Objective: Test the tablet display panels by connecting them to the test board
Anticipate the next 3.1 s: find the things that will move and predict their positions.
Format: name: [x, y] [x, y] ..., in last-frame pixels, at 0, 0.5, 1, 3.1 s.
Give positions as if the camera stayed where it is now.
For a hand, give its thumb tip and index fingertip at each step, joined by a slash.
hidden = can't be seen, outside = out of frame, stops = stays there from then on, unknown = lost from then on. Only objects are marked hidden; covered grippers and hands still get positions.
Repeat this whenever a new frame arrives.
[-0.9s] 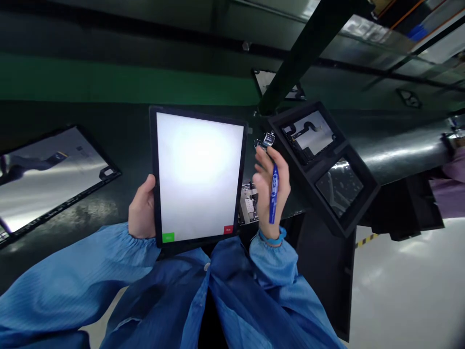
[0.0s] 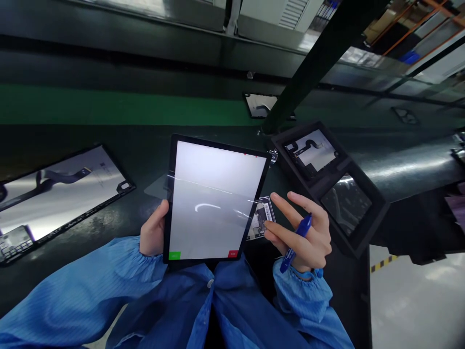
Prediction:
tablet display panel: [214, 201] [212, 208] [215, 211] hidden
blue pen: [296, 243] [274, 208] [268, 173] [283, 164]
left hand: [170, 196]/[183, 194] [190, 198]/[200, 202] [187, 196]/[204, 200] unknown
right hand: [264, 228]/[262, 225] [234, 200]/[237, 211] [238, 193]/[240, 135] [272, 150]/[265, 142]

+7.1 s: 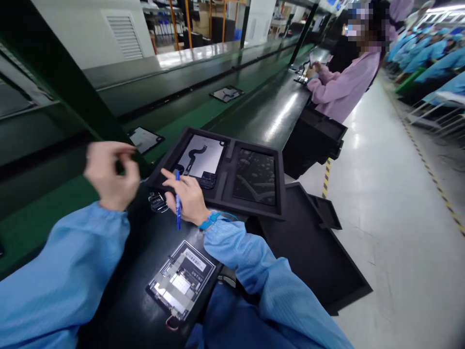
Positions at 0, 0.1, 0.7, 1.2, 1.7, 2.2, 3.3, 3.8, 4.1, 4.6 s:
tablet display panel: [200, 160] [200, 160] [201, 156] [124, 185] [88, 322] [100, 329] [93, 335] outside [91, 333] [98, 320]
blue pen: [178, 199] [191, 194] [239, 203] [211, 248] [190, 274] [151, 346] [115, 304] [103, 333] [186, 259] [185, 269]
small test circuit board: [182, 281] [182, 281] [182, 281] [182, 281] [171, 270] [114, 334] [114, 334] [114, 334] [172, 270] [166, 281]
left hand: [146, 159]/[151, 154] [169, 163]/[169, 162] [188, 167]/[180, 162] [101, 215]/[103, 197] outside [73, 343]/[62, 317] outside/[92, 328] outside [132, 309]/[138, 301] [148, 294]/[152, 288]
right hand: [166, 192]/[162, 186] [179, 187]/[176, 182] [236, 194]/[235, 190] [197, 250]/[195, 236] [170, 288]/[168, 261] outside [69, 334]/[83, 304] outside/[80, 343] [166, 253]/[161, 247] [164, 262]/[162, 258]

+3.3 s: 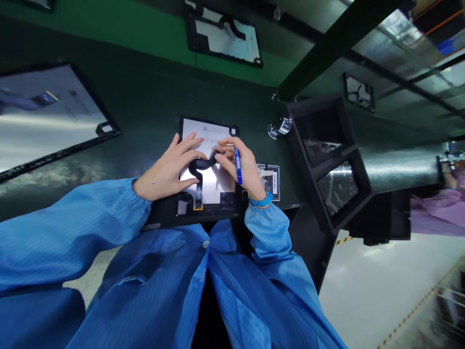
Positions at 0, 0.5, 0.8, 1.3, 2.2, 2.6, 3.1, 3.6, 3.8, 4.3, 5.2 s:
tablet display panel: [209, 167] [216, 168] [211, 165] [205, 161] [204, 162] [204, 162] [210, 171] [244, 164] [268, 177] [198, 157] [202, 151]
blue pen: [238, 166] [276, 179] [273, 188] [270, 193] [270, 193] [267, 191] [251, 199] [296, 196] [317, 194] [284, 189] [266, 195]
left hand: [204, 179]/[206, 162] [240, 181]/[242, 173] [242, 180]/[240, 178] [237, 181]/[235, 179] [238, 181]/[236, 181] [239, 181]/[236, 182] [183, 179]/[174, 147] [218, 165]/[232, 166] [237, 186]/[247, 193] [171, 121]/[190, 135] [159, 122]/[191, 130]
right hand: [214, 154]/[220, 145] [248, 174]/[258, 169] [268, 172]/[264, 164] [265, 175]/[261, 171] [263, 176]/[259, 173] [250, 179]/[257, 170] [229, 214]/[238, 174] [284, 193]/[277, 155] [299, 180]/[308, 155] [266, 165]/[272, 146] [246, 179]/[266, 154]

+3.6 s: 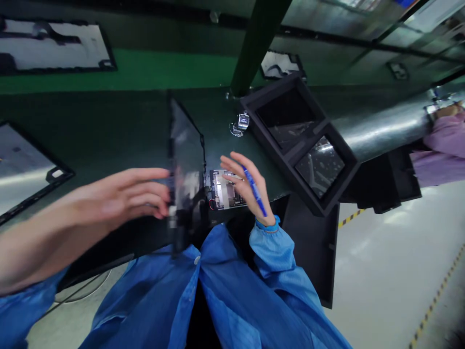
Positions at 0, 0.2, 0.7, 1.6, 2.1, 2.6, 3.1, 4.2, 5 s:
tablet display panel: [186, 173] [233, 176] [158, 174] [157, 168] [158, 164] [165, 167] [174, 170] [177, 181] [182, 191]
blue pen: [254, 190] [275, 182] [245, 185] [225, 196] [199, 199] [235, 186] [228, 168] [200, 137] [212, 127]
left hand: [134, 186]/[170, 178] [176, 198]/[195, 202] [109, 149]/[145, 154] [96, 153]/[137, 151] [97, 156]/[117, 150] [101, 158]/[121, 155] [111, 163]/[138, 165] [131, 162]/[159, 168] [125, 164]/[154, 169]
right hand: [235, 192]/[229, 152] [251, 173]/[260, 144] [218, 166]/[222, 145] [202, 186]/[215, 155] [173, 193]/[212, 145] [210, 162]/[224, 131] [197, 157]/[207, 158] [164, 161]/[154, 116] [194, 107]/[189, 99]

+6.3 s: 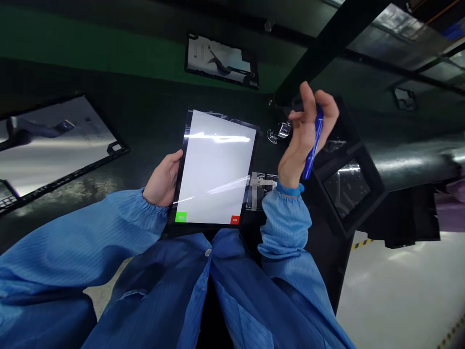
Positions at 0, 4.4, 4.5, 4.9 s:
tablet display panel: [214, 170] [221, 53] stops
tablet display panel: [334, 141] [334, 141] [334, 141] [355, 120]
blue pen: [314, 143] [349, 177] [348, 180] [329, 184]
left hand: [183, 150]/[202, 150] [325, 153]/[337, 136] [324, 158]/[335, 139] [348, 136]/[370, 116]
right hand: [310, 121]/[315, 95] [368, 167]/[362, 158] [366, 171]/[360, 163] [343, 179]/[338, 175]

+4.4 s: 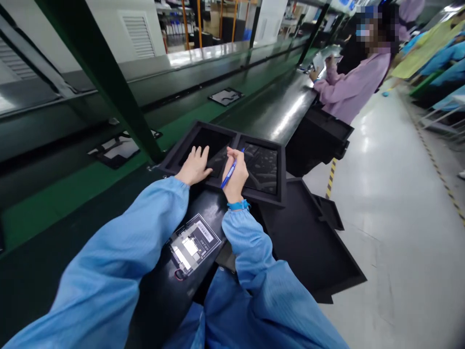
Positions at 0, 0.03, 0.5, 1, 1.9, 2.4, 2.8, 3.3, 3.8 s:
tablet display panel: [207, 148] [207, 148] [202, 135] [183, 173] [128, 284] [133, 274] [132, 271] [123, 278] [104, 295]
blue pen: [231, 171] [234, 172] [234, 180] [235, 180] [202, 236] [172, 285] [171, 284] [129, 245] [138, 253]
small test circuit board: [195, 244] [195, 244] [195, 244] [195, 244] [177, 232] stops
left hand: [210, 165]/[207, 149] [215, 167]/[209, 150] [207, 147]/[206, 126] unknown
right hand: [231, 158]/[225, 153] [234, 160]/[229, 156] [236, 170]/[233, 168] [233, 170]/[232, 168] [178, 231]/[175, 219] [136, 301]/[158, 297] [140, 299]/[159, 296] [108, 253]/[114, 249] [107, 279]/[131, 257]

